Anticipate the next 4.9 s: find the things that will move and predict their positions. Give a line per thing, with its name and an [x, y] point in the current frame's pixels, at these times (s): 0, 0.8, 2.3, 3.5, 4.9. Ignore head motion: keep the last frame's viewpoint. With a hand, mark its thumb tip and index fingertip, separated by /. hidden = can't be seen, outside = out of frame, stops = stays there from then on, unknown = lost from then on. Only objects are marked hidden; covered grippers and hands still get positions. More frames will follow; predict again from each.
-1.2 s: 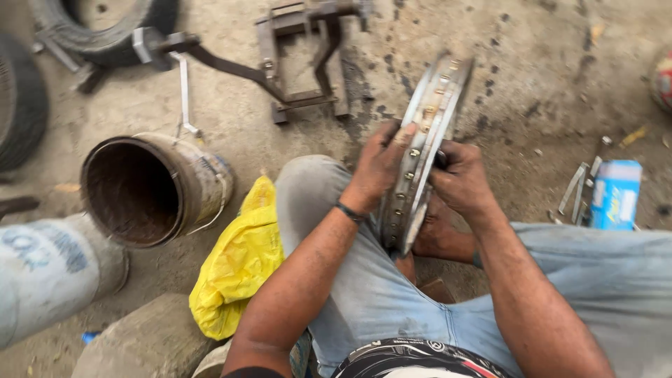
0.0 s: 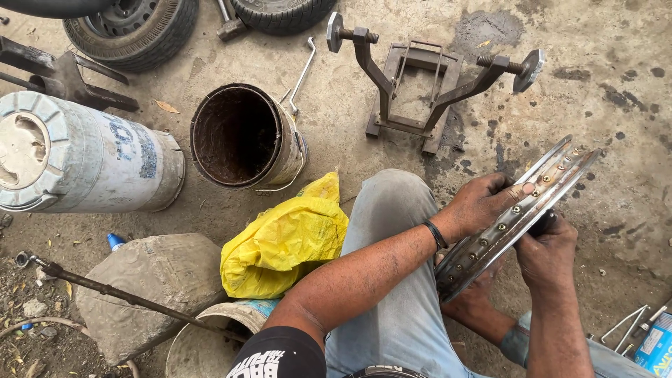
chrome spoked wheel rim: [514, 218] [532, 225] [508, 231] [511, 241] [524, 228]
small dark abrasive pad: [543, 223] [530, 233] [533, 218] [543, 247] hidden
left hand: [526, 190]/[517, 193] [530, 193]/[524, 199] [515, 210]/[513, 224] [525, 221]/[524, 227] [531, 218]/[522, 229]
right hand: [508, 213]/[511, 208] [504, 225]/[508, 211] [530, 227]/[528, 222] [556, 226]/[557, 220] [537, 277]/[544, 278]

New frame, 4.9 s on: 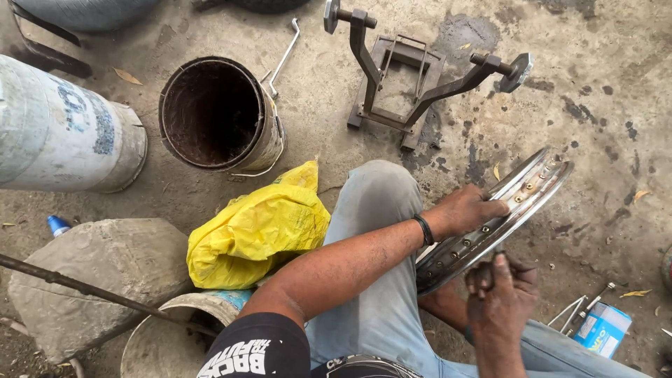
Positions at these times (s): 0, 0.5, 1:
right hand: [502, 267]/[509, 268] [504, 264]/[507, 267] [484, 273]/[490, 269]

